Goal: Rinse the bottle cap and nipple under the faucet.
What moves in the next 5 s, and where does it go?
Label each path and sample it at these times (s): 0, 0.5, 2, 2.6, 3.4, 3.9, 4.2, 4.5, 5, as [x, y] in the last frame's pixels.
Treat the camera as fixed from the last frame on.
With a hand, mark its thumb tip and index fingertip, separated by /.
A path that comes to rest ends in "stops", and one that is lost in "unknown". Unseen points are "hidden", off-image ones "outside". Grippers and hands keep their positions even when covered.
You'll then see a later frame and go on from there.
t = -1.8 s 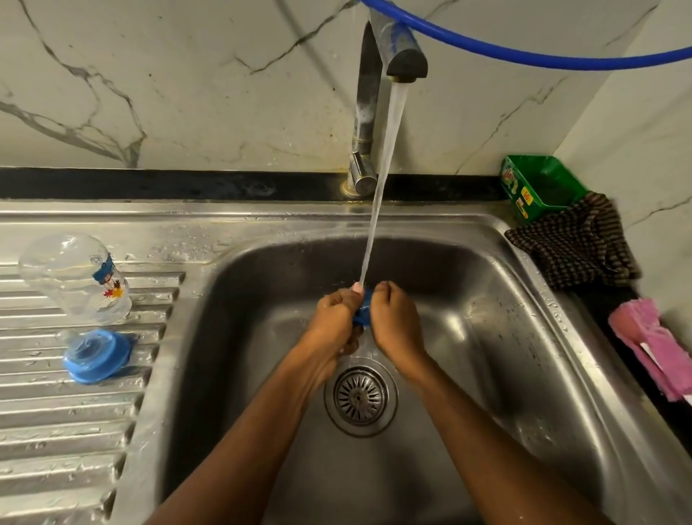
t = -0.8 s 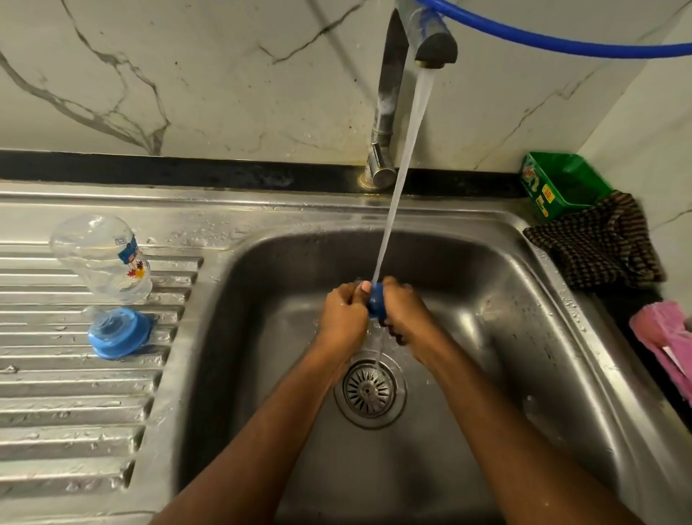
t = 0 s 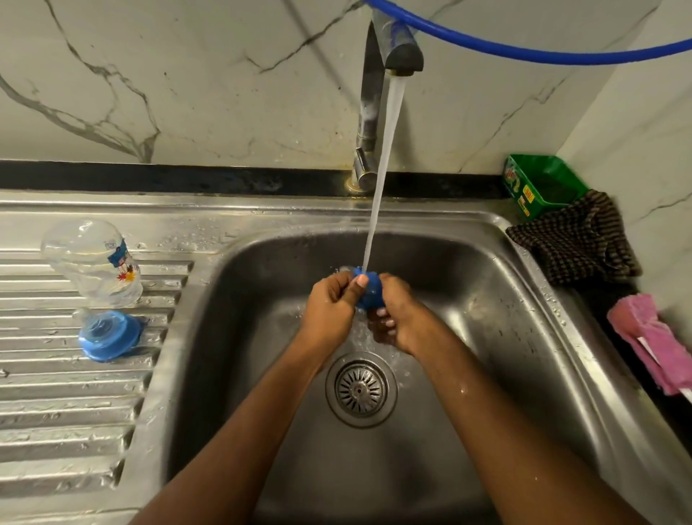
blue dome bottle cap: [370, 290] [372, 288] [364, 318] [395, 390] [385, 316] [231, 323] [96, 381] [85, 390] [81, 393]
left hand: [362, 276]/[373, 291] [364, 270]/[372, 296] [341, 278]/[359, 313] [338, 310]/[348, 333] [328, 306]/[338, 334] [72, 281]/[109, 310] outside outside/[5, 280] [272, 225]/[272, 239]
right hand: [382, 277]/[364, 301] [388, 262]/[378, 283] [361, 297]/[372, 310] [383, 367]/[402, 363] [377, 332]/[389, 314] [199, 365]/[224, 304] [54, 421]/[80, 340] [31, 442]/[70, 346] [382, 303]/[383, 303]

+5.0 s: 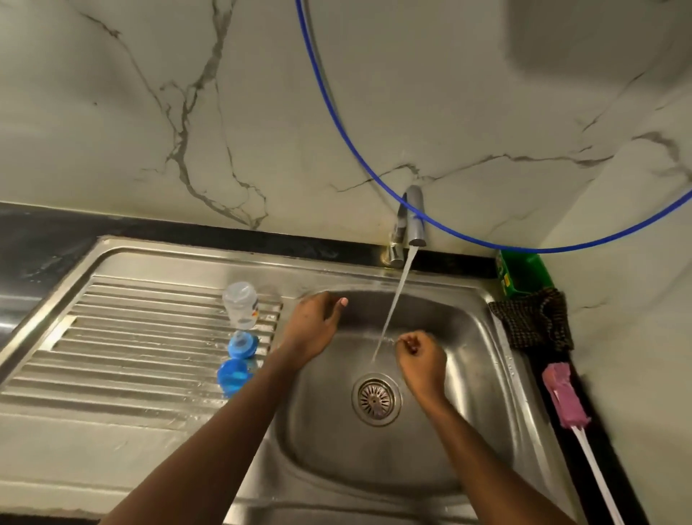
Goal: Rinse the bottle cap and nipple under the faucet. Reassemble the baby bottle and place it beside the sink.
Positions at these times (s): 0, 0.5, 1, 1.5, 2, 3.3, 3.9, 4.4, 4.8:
clear baby bottle with cartoon print: [241, 304] [241, 304] [241, 304] [241, 304] [241, 304] [246, 297] [260, 276] [228, 296] [273, 322]
bottle nipple with blue screw ring: [243, 344] [243, 344] [243, 344] [243, 344] [243, 344] [243, 344] [243, 344] [262, 319] [311, 305]
left hand: [344, 300]/[341, 304] [376, 263]/[373, 266] [367, 291]/[368, 298] [352, 332]/[341, 350] [269, 311]/[256, 279] [237, 283]/[221, 287] [257, 271]/[239, 272] [230, 305]/[221, 292] [271, 328]/[275, 312]
right hand: [399, 346]/[399, 346] [390, 249]/[404, 265] [406, 281]/[401, 285] [374, 358]/[372, 353] [351, 374]/[354, 362] [312, 339]/[305, 334] [292, 337]/[291, 328] [262, 320]/[264, 311] [317, 309]/[316, 296]

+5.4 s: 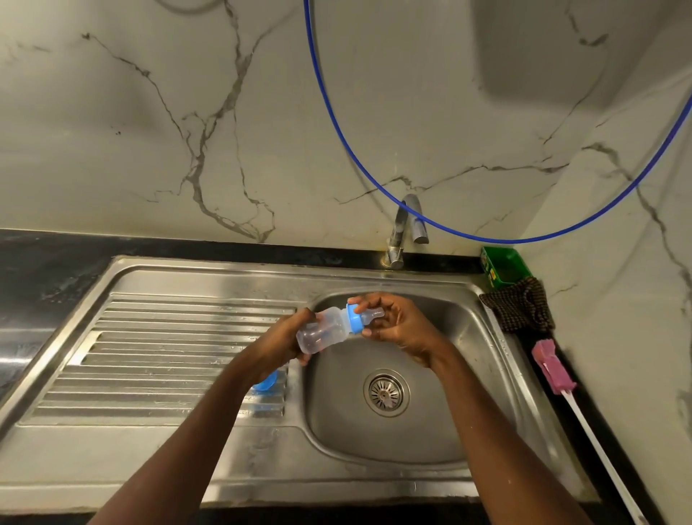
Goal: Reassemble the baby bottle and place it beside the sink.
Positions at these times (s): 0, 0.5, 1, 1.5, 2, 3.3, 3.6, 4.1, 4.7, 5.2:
blue dome bottle cap: [266, 380] [266, 380] [266, 380] [266, 380] [266, 380] [266, 380] [266, 380] [317, 310] [369, 290] [371, 289]
clear baby bottle with cartoon print: [323, 330] [323, 331] [342, 353] [346, 338] [344, 331] [289, 316] [241, 324] [259, 335] [322, 318] [340, 316]
bottle nipple with blue screw ring: [358, 317] [359, 324] [365, 328] [359, 308] [354, 300] [303, 296] [245, 294] [274, 308] [344, 300] [360, 298]
left hand: [316, 312]/[327, 328] [316, 310]/[327, 327] [348, 360]/[352, 343] [354, 344]/[356, 326] [352, 333]/[355, 318] [298, 330]/[290, 310] [251, 325]/[241, 318] [270, 341]/[253, 319] [334, 314]/[333, 299] [351, 303]/[349, 302]
right hand: [361, 334]/[356, 310] [362, 341]/[355, 316] [362, 293]/[369, 330] [356, 298]/[355, 308] [357, 299]/[352, 302] [314, 300]/[317, 307] [262, 349]/[269, 338] [309, 307]/[327, 301] [371, 285]/[375, 270] [376, 292]/[379, 273]

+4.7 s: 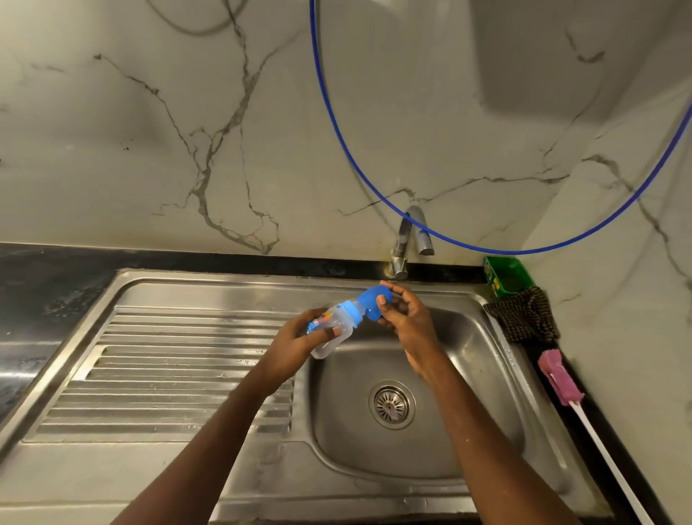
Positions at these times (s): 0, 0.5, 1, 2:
blue dome bottle cap: [375, 302] [379, 302] [355, 300] [247, 325]
clear baby bottle with cartoon print: [330, 331] [348, 329] [330, 335] [254, 349]
bottle nipple with blue screw ring: [351, 313] [368, 311] [345, 312] [250, 337]
left hand: [342, 327]/[341, 311] [359, 316]/[356, 314] [343, 331]/[337, 314] [273, 350]/[240, 327]
right hand: [378, 297]/[382, 283] [383, 304]/[386, 285] [356, 304]/[359, 278] [344, 359]/[348, 344]

